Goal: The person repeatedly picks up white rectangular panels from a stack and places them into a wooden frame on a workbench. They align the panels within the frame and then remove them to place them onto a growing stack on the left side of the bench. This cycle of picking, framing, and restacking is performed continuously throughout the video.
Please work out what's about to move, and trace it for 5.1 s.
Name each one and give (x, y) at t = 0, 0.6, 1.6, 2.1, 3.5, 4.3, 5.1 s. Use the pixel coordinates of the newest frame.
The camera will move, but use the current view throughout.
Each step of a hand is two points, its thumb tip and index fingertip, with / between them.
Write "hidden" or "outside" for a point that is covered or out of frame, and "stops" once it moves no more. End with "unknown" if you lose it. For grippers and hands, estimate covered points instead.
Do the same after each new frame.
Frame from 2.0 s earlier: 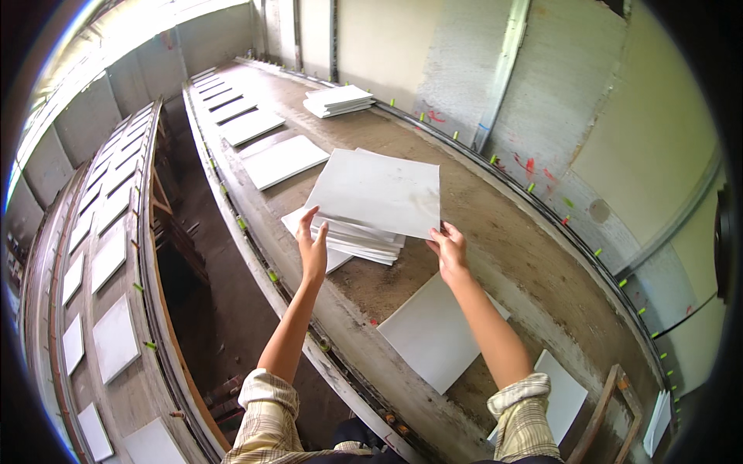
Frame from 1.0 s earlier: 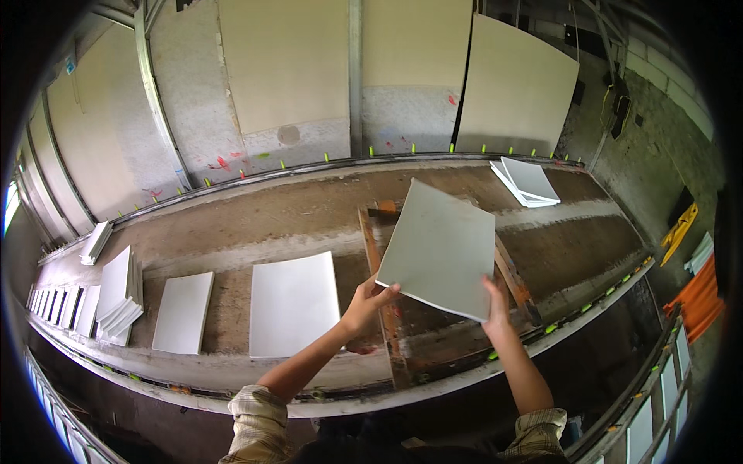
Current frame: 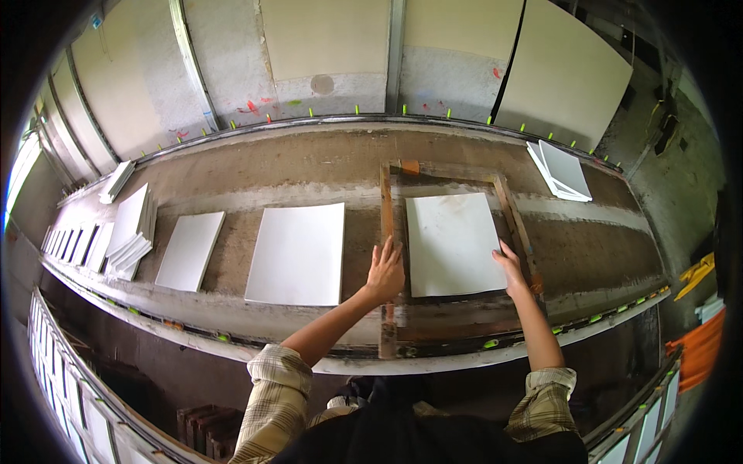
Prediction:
white rectangular panel: (454, 244) (446, 252) (448, 258) stops
wooden frame: (457, 255) (453, 255) (459, 258) (458, 257) (456, 247) (456, 247) (499, 236)
left hand: (403, 273)/(402, 253) (403, 272)/(402, 264) (405, 277)/(407, 265) (405, 279)/(406, 269) (446, 262)/(436, 234) (429, 283)/(421, 251) (426, 249)/(437, 218)
right hand: (493, 253)/(496, 242) (482, 260)/(486, 248) (482, 270)/(489, 257) (483, 272)/(490, 258) (453, 243)/(462, 222) (482, 268)/(481, 246) (538, 255)/(544, 227)

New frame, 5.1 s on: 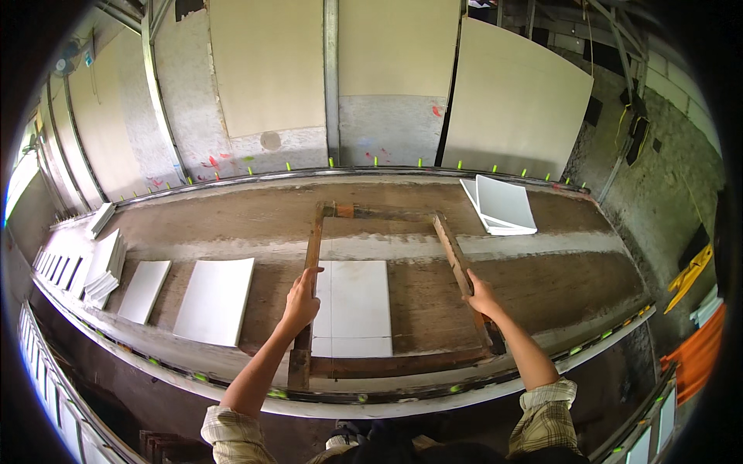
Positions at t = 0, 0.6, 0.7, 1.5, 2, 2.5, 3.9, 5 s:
wooden frame: (392, 284) (450, 292) (455, 292) (468, 297) (478, 298) (485, 297) (484, 284) (484, 284)
left hand: (309, 300)/(319, 269) (389, 319)/(394, 299) (392, 323)/(397, 304) (402, 319)/(408, 305) (419, 321)/(430, 308) (423, 322)/(433, 311) (250, 373)/(237, 359) (139, 355)/(133, 351)
right hand: (461, 299)/(468, 268) (505, 295)/(511, 268) (508, 295)/(513, 268) (521, 304)/(526, 279) (535, 302)/(537, 280) (536, 303)/(540, 280) (323, 366)/(309, 353) (178, 352)/(170, 347)

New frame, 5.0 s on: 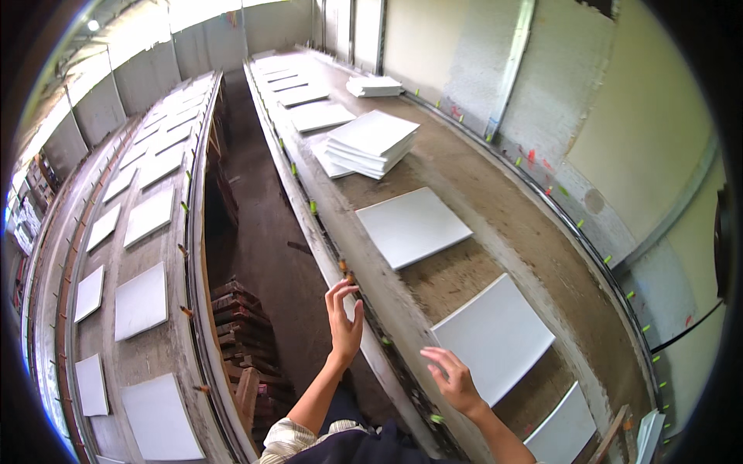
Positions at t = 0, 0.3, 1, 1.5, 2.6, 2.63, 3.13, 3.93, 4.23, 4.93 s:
white rectangular panel: (374, 132) (374, 132) (374, 132) (377, 137) (509, 338) (512, 352) outside outside outside outside
left hand: (362, 302)/(358, 290) (330, 265)/(325, 252) (325, 173)/(323, 162) (344, 148)/(341, 138) (436, 307)/(462, 301) (445, 317)/(470, 311) (479, 457)/(503, 448) outside outside outside
right hand: (433, 368)/(427, 352) (369, 292)/(367, 273) (396, 197)/(393, 192) (394, 167)/(406, 161) (506, 407)/(530, 394) (507, 420)/(531, 408) outside unknown

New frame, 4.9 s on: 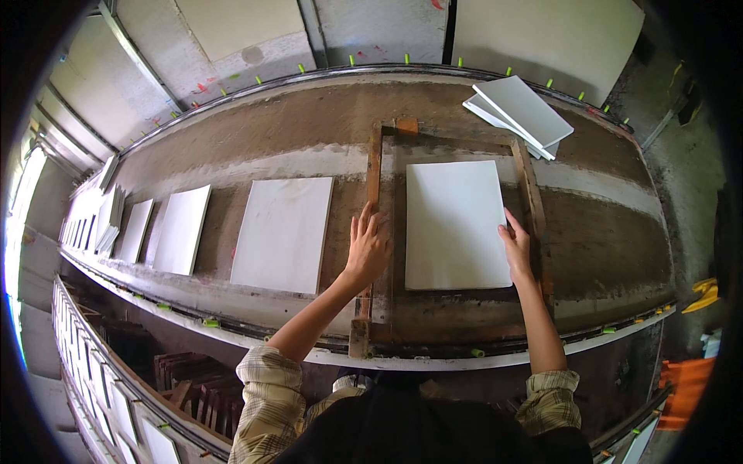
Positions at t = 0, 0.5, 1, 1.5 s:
white rectangular panel: (456, 225) (443, 232) stops
left hand: (388, 240)/(387, 223) (396, 246)/(394, 239) stops
right hand: (500, 229)/(505, 212) (484, 230)/(492, 213) (479, 236)/(489, 218) (479, 238)/(488, 222)

